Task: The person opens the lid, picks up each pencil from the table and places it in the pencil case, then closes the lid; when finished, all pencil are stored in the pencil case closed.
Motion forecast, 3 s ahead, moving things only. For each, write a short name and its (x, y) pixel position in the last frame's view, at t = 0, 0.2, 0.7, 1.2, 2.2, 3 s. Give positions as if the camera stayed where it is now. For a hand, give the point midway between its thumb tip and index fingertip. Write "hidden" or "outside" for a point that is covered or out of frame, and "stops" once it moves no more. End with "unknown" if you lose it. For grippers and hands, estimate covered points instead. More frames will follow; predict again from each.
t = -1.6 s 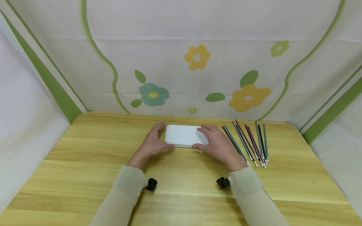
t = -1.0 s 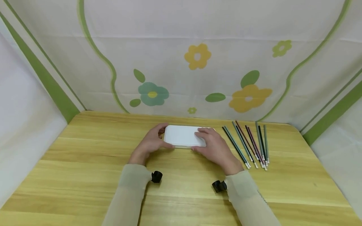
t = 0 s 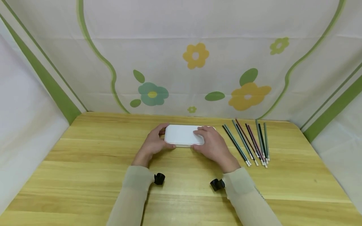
right hand: (193, 140) (192, 140) (191, 141) (191, 141) (197, 137) (214, 119)

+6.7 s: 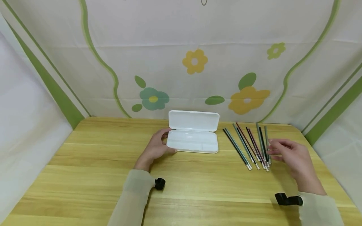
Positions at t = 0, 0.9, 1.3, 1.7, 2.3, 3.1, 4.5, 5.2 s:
teal pencil: (268, 144) (268, 144) (267, 144) (267, 145) (265, 145) (271, 141) (242, 129) (212, 130)
right hand: (269, 142) (270, 156) (270, 157) (272, 157) (270, 158) (276, 154) (259, 141) (232, 135)

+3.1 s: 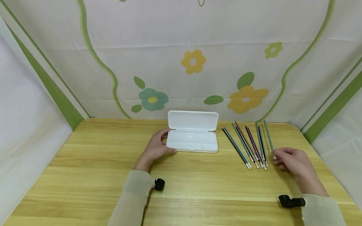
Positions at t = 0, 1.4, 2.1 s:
teal pencil: (270, 139) (241, 129) (211, 130)
right hand: (275, 152) (258, 140) (231, 135)

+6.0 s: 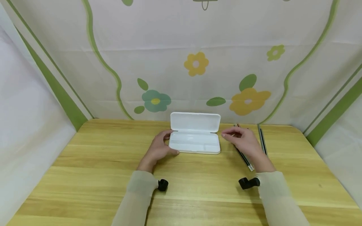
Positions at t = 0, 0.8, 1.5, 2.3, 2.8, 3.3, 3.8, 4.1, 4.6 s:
right hand: (223, 135) (270, 146) (277, 151) (273, 154) (271, 156) (269, 157) (269, 158) stops

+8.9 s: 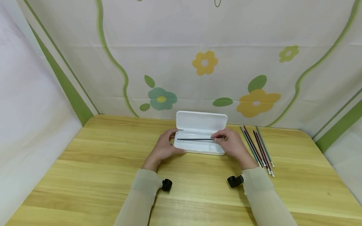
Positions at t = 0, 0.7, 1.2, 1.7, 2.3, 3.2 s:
right hand: (214, 140) (213, 141) (212, 141) (212, 141) (216, 138) (259, 148)

